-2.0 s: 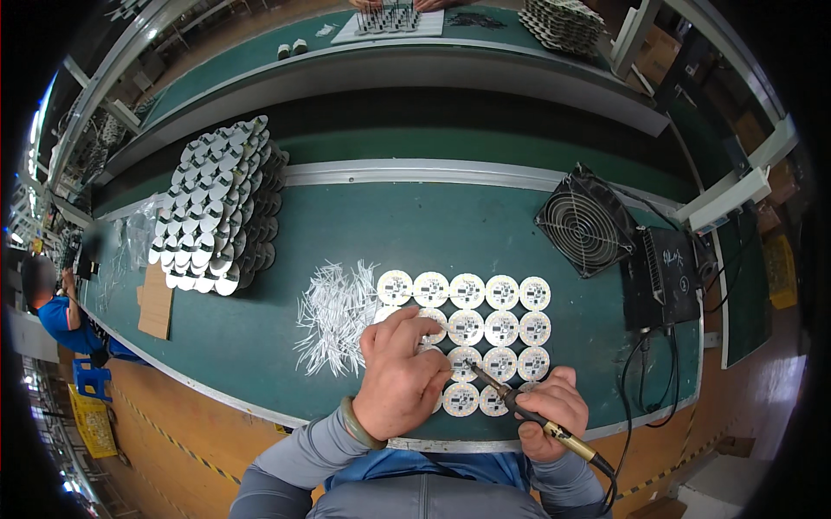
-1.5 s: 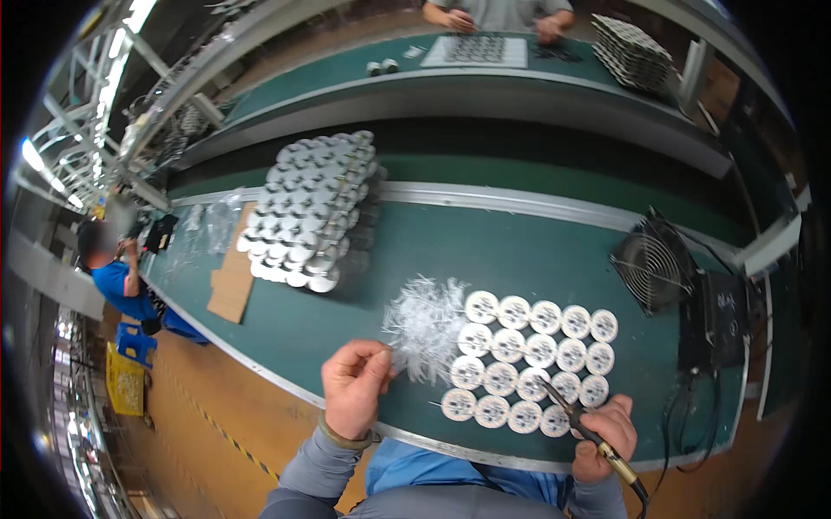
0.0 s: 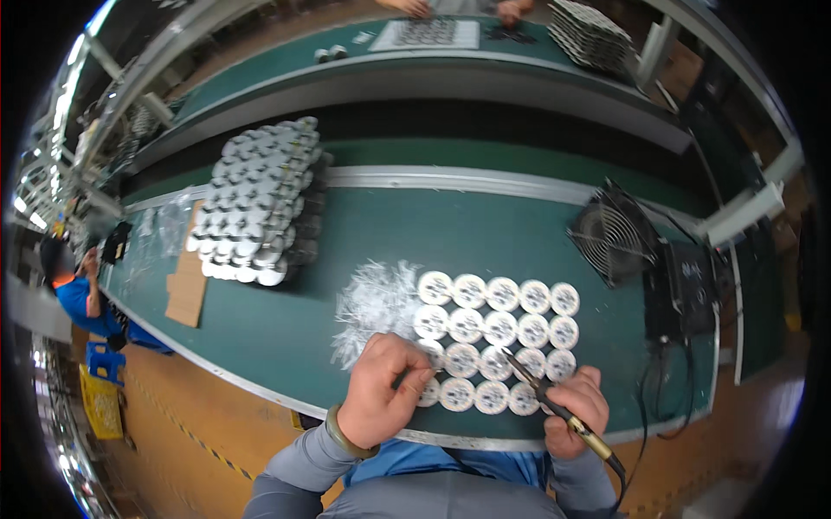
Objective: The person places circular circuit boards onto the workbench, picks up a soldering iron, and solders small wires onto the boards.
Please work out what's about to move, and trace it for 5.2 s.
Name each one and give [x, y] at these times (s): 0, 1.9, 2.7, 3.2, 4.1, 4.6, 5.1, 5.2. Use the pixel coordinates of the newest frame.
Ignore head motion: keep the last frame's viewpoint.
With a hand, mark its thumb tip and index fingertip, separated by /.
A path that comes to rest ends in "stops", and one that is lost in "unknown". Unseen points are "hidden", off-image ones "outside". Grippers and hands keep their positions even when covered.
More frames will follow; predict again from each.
soldering iron with black and gold handle: [557, 407] [559, 437] [558, 437] [563, 434] stops
short white wire: [432, 367] [482, 398] [481, 395] [481, 395] hidden hidden hidden hidden
left hand: [425, 375]/[421, 373] [469, 408]/[473, 400] [454, 403]/[458, 399] [346, 376]/[345, 376] [360, 346]/[362, 343] [351, 351]/[349, 349] [363, 348]/[363, 345] [359, 342]/[358, 341]
right hand: [540, 426]/[550, 393] [544, 451]/[546, 428] [544, 453]/[546, 426] [558, 450]/[556, 425] [556, 449]/[555, 420] [559, 451]/[562, 417] [552, 448]/[554, 418] [553, 448]/[554, 418]

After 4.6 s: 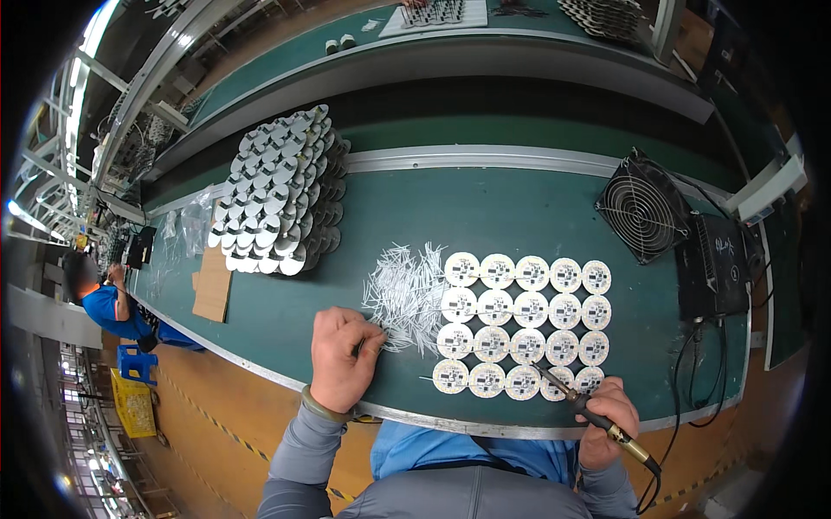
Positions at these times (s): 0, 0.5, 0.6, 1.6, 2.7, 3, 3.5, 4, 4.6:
left hand: [375, 337]/[372, 335] [387, 333]/[387, 331] [382, 328]/[381, 327] [491, 398]/[497, 388] [493, 395]/[503, 386] [492, 395]/[503, 385] [379, 353]/[379, 348] [395, 352]/[396, 348] [375, 296]/[377, 301]
right hand: [588, 439]/[592, 403] [581, 436]/[584, 403] [581, 436]/[584, 403] [561, 448]/[572, 415] [578, 440]/[579, 412] [578, 439]/[579, 411] [594, 438]/[586, 409] [587, 436]/[588, 404] [582, 443]/[587, 405]

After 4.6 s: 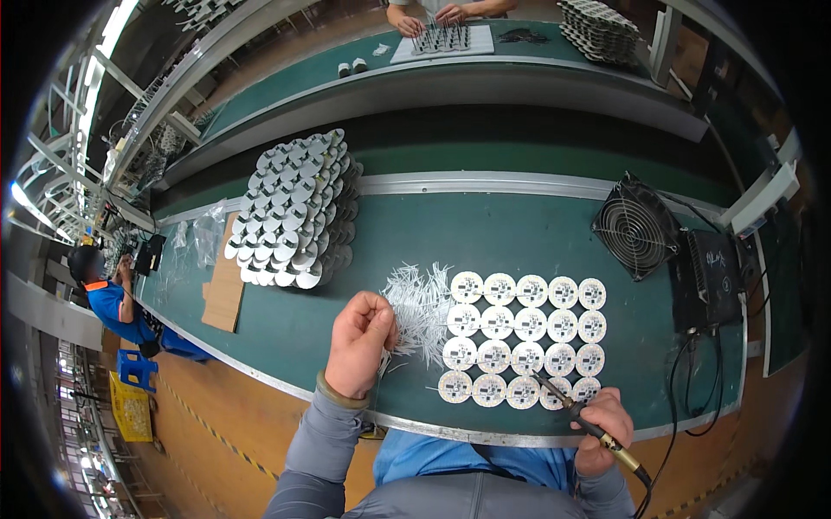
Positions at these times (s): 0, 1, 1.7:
soldering iron with black and gold handle: [588, 426] [508, 358] [545, 385]
short white wire: [386, 359] [421, 347] [503, 391]
left hand: [388, 311]/[389, 316] [413, 337]/[413, 338] [493, 399]/[492, 398]
right hand: [581, 447]/[586, 412] [478, 369]/[483, 360] [507, 400]/[522, 388]

